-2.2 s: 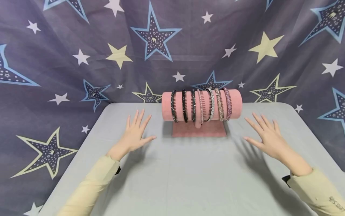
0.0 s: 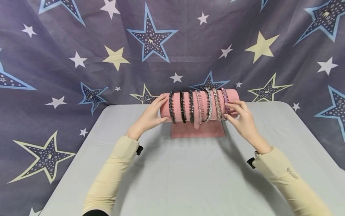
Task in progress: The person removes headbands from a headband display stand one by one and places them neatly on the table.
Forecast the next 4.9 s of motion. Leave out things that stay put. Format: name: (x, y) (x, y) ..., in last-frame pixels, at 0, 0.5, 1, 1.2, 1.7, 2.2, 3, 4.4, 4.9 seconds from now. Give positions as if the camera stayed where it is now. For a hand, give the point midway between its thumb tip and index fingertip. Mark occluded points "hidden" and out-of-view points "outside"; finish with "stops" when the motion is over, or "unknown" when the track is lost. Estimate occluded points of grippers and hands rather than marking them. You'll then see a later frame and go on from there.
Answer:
purple rhinestone headband: (226, 102) (229, 101) (234, 99) (237, 98) (241, 98) (247, 97) (255, 100) (249, 118) (249, 119)
right hand: (222, 110) (225, 109) (231, 107) (233, 106) (239, 103) (244, 101) (259, 108) (258, 123) (256, 125)

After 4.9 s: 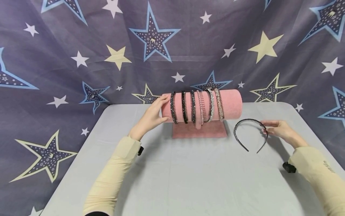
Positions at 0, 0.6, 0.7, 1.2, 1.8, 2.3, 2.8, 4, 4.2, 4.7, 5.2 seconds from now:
right hand: (258, 126) (258, 127) (259, 128) (260, 127) (260, 123) (253, 119) (244, 117) (217, 114) stops

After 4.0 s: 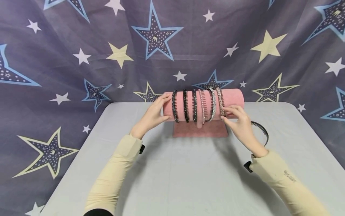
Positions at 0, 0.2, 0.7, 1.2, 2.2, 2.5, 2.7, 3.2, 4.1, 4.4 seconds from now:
champagne rhinestone headband: (221, 103) (221, 102) (221, 102) (222, 101) (227, 101) (228, 101) (228, 101) (231, 100) (238, 99) (241, 97)
right hand: (218, 113) (217, 113) (216, 112) (217, 112) (223, 110) (222, 110) (223, 109) (225, 109) (233, 107) (235, 107)

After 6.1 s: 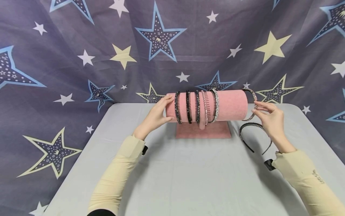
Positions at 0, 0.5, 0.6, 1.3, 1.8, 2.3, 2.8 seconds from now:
champagne rhinestone headband: (256, 99) (264, 97) (266, 97) (269, 98) (272, 103) (280, 109) (288, 114)
right hand: (250, 106) (259, 107) (261, 107) (276, 110) (280, 112) (289, 116) (297, 119)

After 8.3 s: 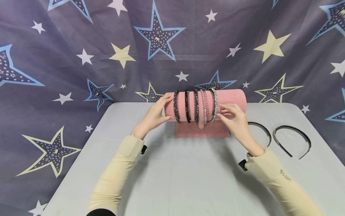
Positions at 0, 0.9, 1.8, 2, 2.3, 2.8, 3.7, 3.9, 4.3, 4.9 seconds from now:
silver rhinestone headband: (216, 104) (216, 103) (215, 102) (215, 102) (217, 102) (223, 101) (235, 100) (239, 100) (244, 99) (248, 99)
right hand: (215, 110) (210, 110) (209, 110) (209, 110) (212, 109) (217, 108) (228, 108) (232, 108) (236, 108) (240, 107)

